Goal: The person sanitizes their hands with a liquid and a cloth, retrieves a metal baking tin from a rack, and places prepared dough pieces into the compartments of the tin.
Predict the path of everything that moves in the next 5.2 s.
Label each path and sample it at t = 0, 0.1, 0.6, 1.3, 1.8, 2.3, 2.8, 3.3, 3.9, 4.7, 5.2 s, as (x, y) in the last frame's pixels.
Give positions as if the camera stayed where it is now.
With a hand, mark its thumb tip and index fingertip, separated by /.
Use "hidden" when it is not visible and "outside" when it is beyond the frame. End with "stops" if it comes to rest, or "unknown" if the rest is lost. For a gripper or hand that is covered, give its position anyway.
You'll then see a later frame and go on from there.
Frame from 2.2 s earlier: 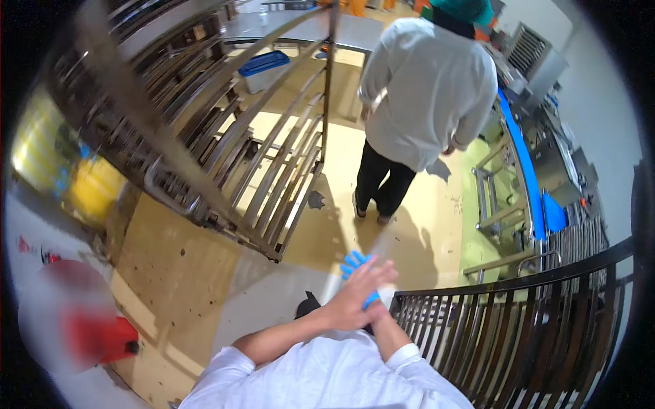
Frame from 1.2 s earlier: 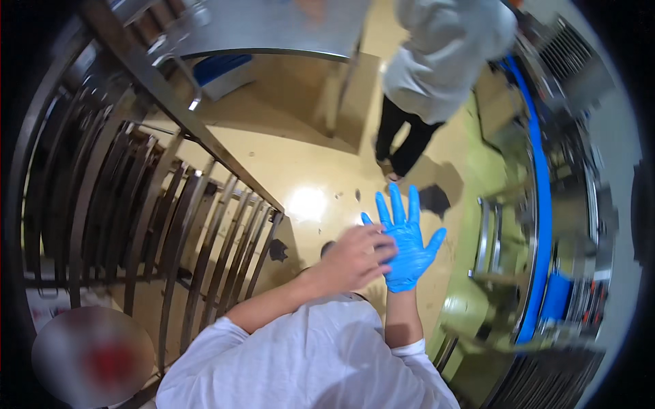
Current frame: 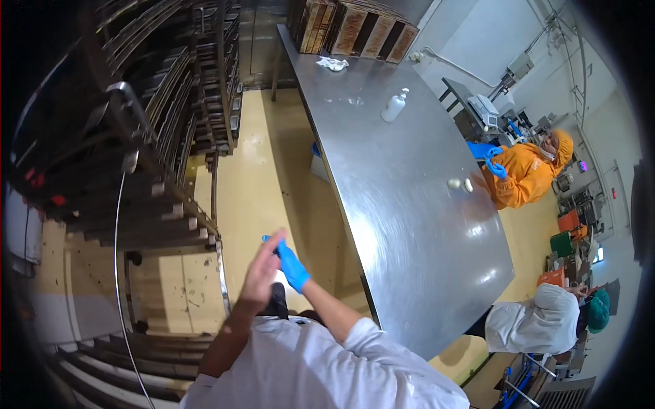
white cloth: (332, 63) (332, 63) (332, 63) (332, 63) (332, 63) (332, 63) (332, 63) (332, 63) (332, 63) (333, 68) (364, 71)
left hand: (279, 259)/(282, 233) (310, 248)/(309, 210) (305, 133)/(302, 130) (410, 101)/(409, 106) (393, 86)/(396, 97) (362, 80)/(369, 89) (408, 98)/(407, 102) (406, 107)/(405, 110) (359, 72)/(361, 89) (332, 62)/(331, 62) (345, 72)/(354, 72)
right hand: (280, 239)/(267, 239) (306, 210)/(274, 215) (402, 100)/(388, 97) (403, 109)/(400, 107) (411, 118)/(404, 113) (369, 88)/(370, 93) (402, 112)/(402, 105) (400, 114)/(402, 111) (358, 73)/(370, 76) (364, 69)/(352, 65) (362, 72)/(363, 76)

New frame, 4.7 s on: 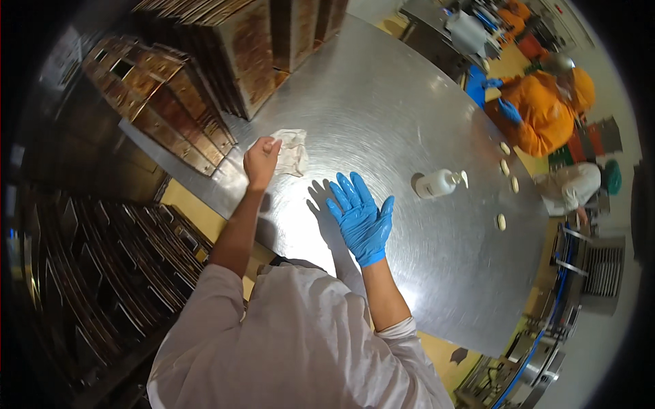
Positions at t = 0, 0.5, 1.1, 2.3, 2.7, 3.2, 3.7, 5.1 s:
white cloth: (288, 151) (383, 173) (362, 214) (450, 268) (389, 203) (415, 218) (407, 185) (363, 237)
left hand: (278, 144)/(273, 141) (365, 217)/(375, 201) (366, 153)/(409, 146) (372, 263)/(383, 232) (386, 224)/(397, 166) (428, 257)/(434, 231) (394, 190)/(393, 171) (378, 153)/(396, 131)
right hand: (396, 194)/(353, 175) (381, 178)/(374, 170) (346, 254)/(354, 222) (416, 263)/(438, 224) (398, 249)/(395, 221) (419, 206)/(416, 171) (434, 242)/(419, 200) (359, 255)/(355, 246)

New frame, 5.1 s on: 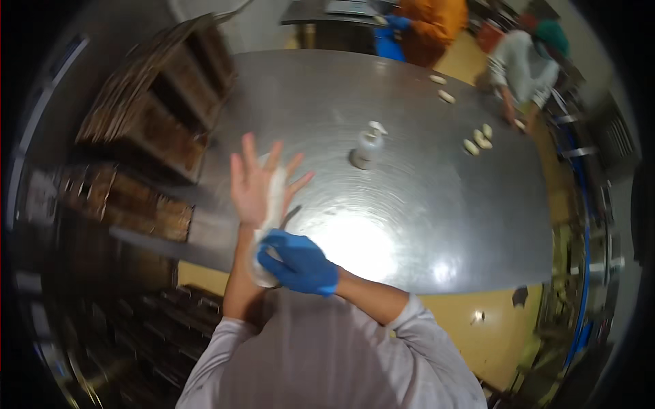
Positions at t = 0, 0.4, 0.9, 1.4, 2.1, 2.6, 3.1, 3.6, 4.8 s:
white cloth: (268, 230) (375, 186) (261, 240) (302, 154) (330, 197) (254, 191) (261, 160) (254, 223) (243, 223)
left hand: (227, 162)/(251, 135) (200, 169)/(246, 127) (206, 156)/(244, 118) (193, 207)/(234, 153) unknown
right hand: (266, 246)/(265, 240) (409, 159)/(390, 148) (240, 268)/(249, 257) (319, 77)/(322, 83) (350, 174)/(339, 163) (265, 237)/(237, 224) (244, 183)/(228, 154) (268, 225)/(252, 199) (252, 263)/(233, 249)

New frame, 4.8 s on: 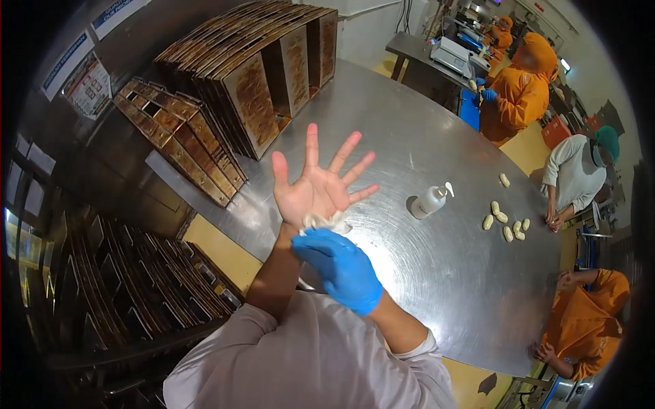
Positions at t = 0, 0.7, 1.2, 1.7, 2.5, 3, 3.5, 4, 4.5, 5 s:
white cloth: (324, 224) (360, 189) (317, 200) (369, 225) (348, 191) (306, 269) (375, 219) (352, 199) (362, 214) (366, 260)
left hand: (271, 153)/(314, 122) (276, 168)/(319, 139) (290, 165)/(313, 144) (312, 165)/(328, 149) (298, 161)/(347, 145) (264, 141)/(298, 112) (352, 241)/(381, 179) (350, 283)/(386, 233) (361, 274)/(365, 255) (335, 297)/(353, 288)
right hand: (314, 262)/(303, 242) (329, 226)/(311, 197) (294, 240)/(273, 221) (389, 174)/(378, 163) (354, 204)/(358, 197) (294, 260)/(299, 250) (363, 202)/(364, 199) (352, 178)/(354, 182) (363, 204)/(360, 190) (359, 267)/(356, 249)

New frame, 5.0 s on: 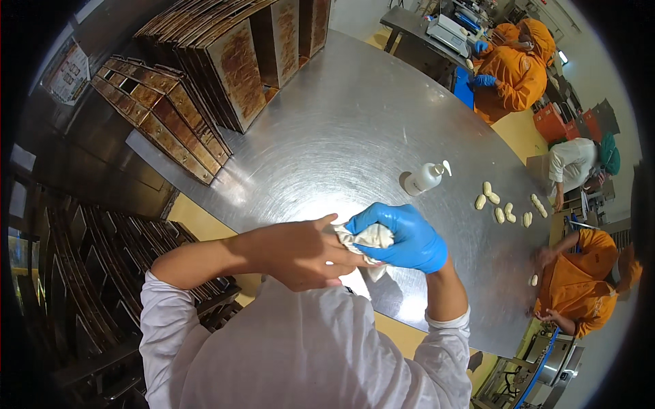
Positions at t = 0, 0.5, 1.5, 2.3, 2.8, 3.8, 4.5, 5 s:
white cloth: (365, 241) (335, 249) (347, 197) (243, 143) (292, 191) (275, 197) (299, 189) (442, 246)
left hand: (335, 283)/(353, 272) (318, 281)/(334, 264) (355, 211)/(342, 211) (245, 147)/(262, 146) (281, 212)/(285, 201) (344, 228)/(352, 204) (292, 193)/(273, 174) (414, 242)/(416, 229)
right hand: (360, 250)/(357, 230) (331, 258)/(320, 221) (435, 193)/(378, 134) (281, 195)/(270, 148) (296, 161)/(307, 127) (387, 246)/(369, 222) (449, 306)/(442, 301) (452, 340)/(449, 334)

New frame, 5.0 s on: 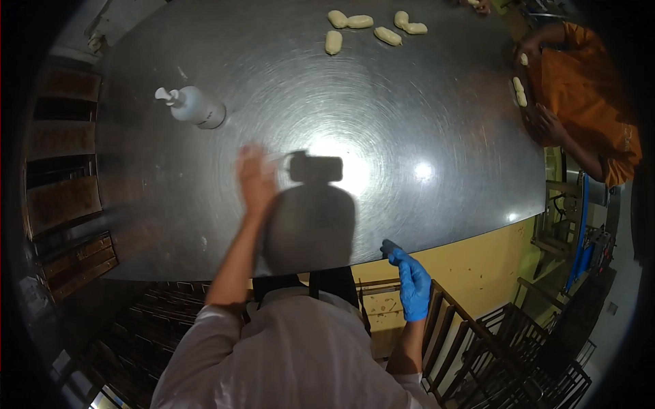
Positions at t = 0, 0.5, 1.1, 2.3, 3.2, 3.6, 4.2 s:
white cloth: (266, 167) (409, 238) (455, 279) (426, 150) (172, 257) (204, 229) (159, 279)
left hand: (273, 165)/(265, 148) (400, 228)/(406, 219) (443, 270)/(459, 261) (305, 263)/(308, 259) (193, 317)/(199, 316) (191, 286)/(166, 249) (214, 217)/(191, 199)
right hand: (407, 263)/(400, 252) (467, 319)/(463, 304) (467, 320)/(461, 308) (411, 126)/(421, 109) (176, 263)/(170, 256) (208, 200)/(203, 181) (213, 152)/(172, 169)

